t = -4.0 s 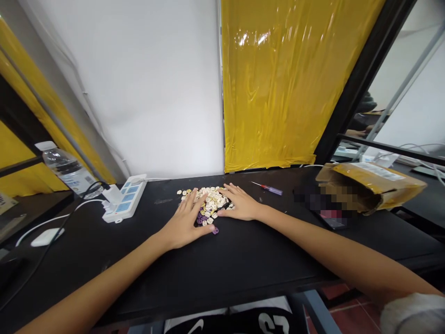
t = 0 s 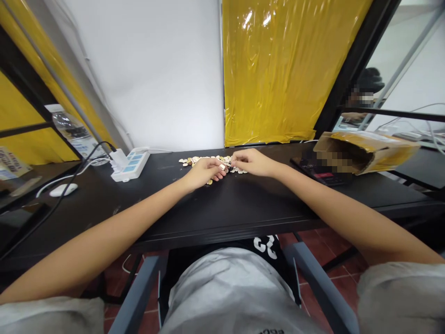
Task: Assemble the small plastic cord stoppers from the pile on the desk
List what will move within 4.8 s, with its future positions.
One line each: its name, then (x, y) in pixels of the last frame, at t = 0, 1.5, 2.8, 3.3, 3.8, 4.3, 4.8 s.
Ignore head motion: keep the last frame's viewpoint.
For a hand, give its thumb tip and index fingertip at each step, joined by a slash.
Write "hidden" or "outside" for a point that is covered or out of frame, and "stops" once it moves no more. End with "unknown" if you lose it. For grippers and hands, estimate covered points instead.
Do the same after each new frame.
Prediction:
left hand: (225, 171)/(226, 170) (223, 174)/(222, 181) (224, 174)/(226, 179) (226, 163)/(224, 169) stops
right hand: (233, 163)/(235, 168) (235, 174)/(232, 178) (237, 174)/(232, 177) (234, 167)/(228, 168) stops

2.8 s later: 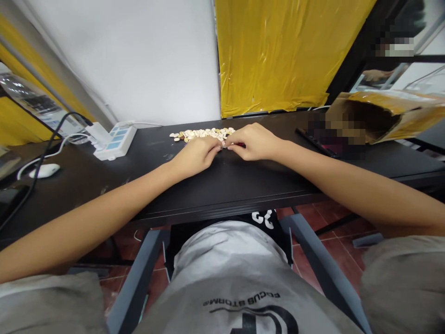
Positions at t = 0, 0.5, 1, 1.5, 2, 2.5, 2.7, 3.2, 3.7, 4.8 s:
small purple-handled screwdriver: (235, 145) (235, 135) (235, 135) (235, 135) (236, 134) (234, 138) (234, 141) (236, 137) (236, 138) (233, 147)
white button-like plastic piece: (222, 145) (217, 134) (217, 135) (217, 135) (217, 135) (218, 137) (220, 141) (219, 138) (219, 141) (220, 147)
left hand: (218, 148)/(221, 153) (221, 134)/(219, 142) (222, 135)/(221, 142) (221, 134)/(222, 140) (219, 135)/(221, 140) (219, 138)/(219, 144) (220, 141)/(221, 146) (222, 139)/(223, 144) (219, 143)/(220, 149) (218, 149)/(217, 157)
right hand: (234, 148)/(228, 151) (231, 139)/(223, 142) (231, 139)/(223, 141) (231, 139)/(223, 141) (230, 139)/(222, 140) (231, 141)/(220, 143) (230, 143)/(224, 146) (230, 143)/(223, 144) (231, 144)/(224, 145) (231, 150)/(228, 154)

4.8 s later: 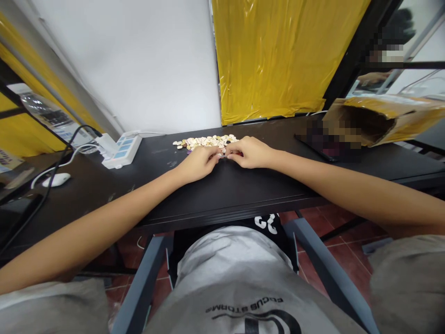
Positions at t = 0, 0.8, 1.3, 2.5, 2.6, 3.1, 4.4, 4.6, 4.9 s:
left hand: (219, 156)/(219, 163) (219, 152)/(224, 155) (216, 153)/(220, 153) stops
right hand: (232, 156)/(229, 160) (234, 156)/(235, 162) (229, 154)/(227, 155) (231, 151)/(224, 156) (231, 151)/(225, 156) (229, 151)/(224, 155) (230, 151)/(228, 155) (230, 151)/(226, 154) (220, 148)/(227, 155)

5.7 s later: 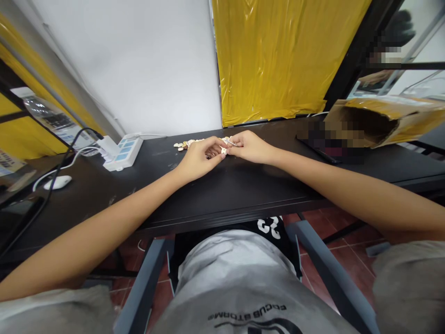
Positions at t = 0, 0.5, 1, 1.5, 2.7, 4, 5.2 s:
small purple-handled screwdriver: (234, 144) (228, 146) (234, 147) (227, 156) (231, 152) hidden hidden
white button-like plastic piece: (224, 151) (221, 148) (222, 151) (222, 156) (224, 153) (241, 162) (251, 162)
left hand: (227, 155)/(227, 151) (226, 147)/(223, 152) (228, 153)/(222, 157) (224, 157)/(223, 162) (224, 155)/(223, 160) (220, 157)/(223, 162) (216, 158)/(215, 158)
right hand: (221, 153)/(231, 155) (226, 146)/(227, 152) (226, 149)/(228, 155) (228, 155)/(226, 162) (230, 156)/(228, 163) (240, 161)/(248, 163) (231, 145)/(229, 151)

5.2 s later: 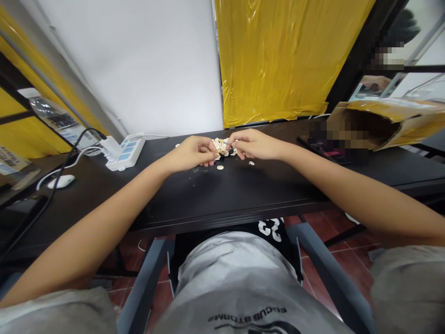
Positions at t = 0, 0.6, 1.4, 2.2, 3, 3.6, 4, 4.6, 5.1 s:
white button-like plastic piece: hidden (222, 161) (226, 150) (221, 148) (223, 145) (222, 146) (222, 145) (224, 150) (224, 151)
left hand: (217, 159)/(216, 159) (227, 167)/(224, 163) (233, 158)/(225, 153) (225, 151)/(220, 147) (222, 147)/(219, 147) (224, 145)/(218, 145) (226, 146)/(218, 146) (226, 151)/(223, 151) (224, 152)/(222, 154)
right hand: (232, 146)/(230, 152) (234, 157)/(230, 156) (222, 154)/(233, 163) (223, 150)/(226, 156) (230, 150)/(230, 158) (227, 148)/(229, 156) (226, 147)/(229, 156) (230, 150)/(225, 156) (228, 151)/(226, 158)

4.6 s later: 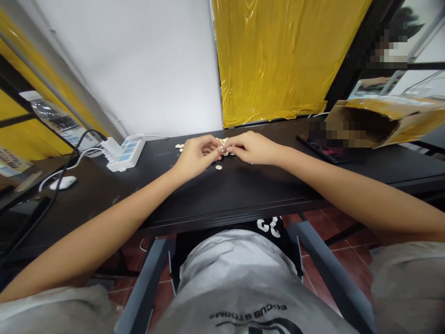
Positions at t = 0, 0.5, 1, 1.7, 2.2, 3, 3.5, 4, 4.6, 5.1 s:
white button-like plastic piece: (223, 149) (223, 151) (226, 152) (242, 158) stops
purple button-like plastic piece: hidden hidden hidden hidden (213, 160) (224, 152) (220, 150) (226, 153) (224, 146) (222, 148)
left hand: (225, 150)/(223, 151) (224, 152)/(222, 153) (226, 152)/(221, 153) (224, 162)/(224, 166) (210, 162)/(215, 162) (226, 153)/(225, 153) (227, 153)/(220, 148) (229, 156)/(226, 151) (226, 151)/(221, 144) (222, 149)/(220, 146)
right hand: (230, 150)/(225, 156) (228, 151)/(226, 157) (226, 150)/(227, 155) (249, 157)/(245, 162) (243, 154)/(250, 157) (228, 149)/(229, 154) (229, 149)/(227, 152) (232, 149)/(230, 154) (233, 146)/(229, 149) (225, 151)/(226, 155)

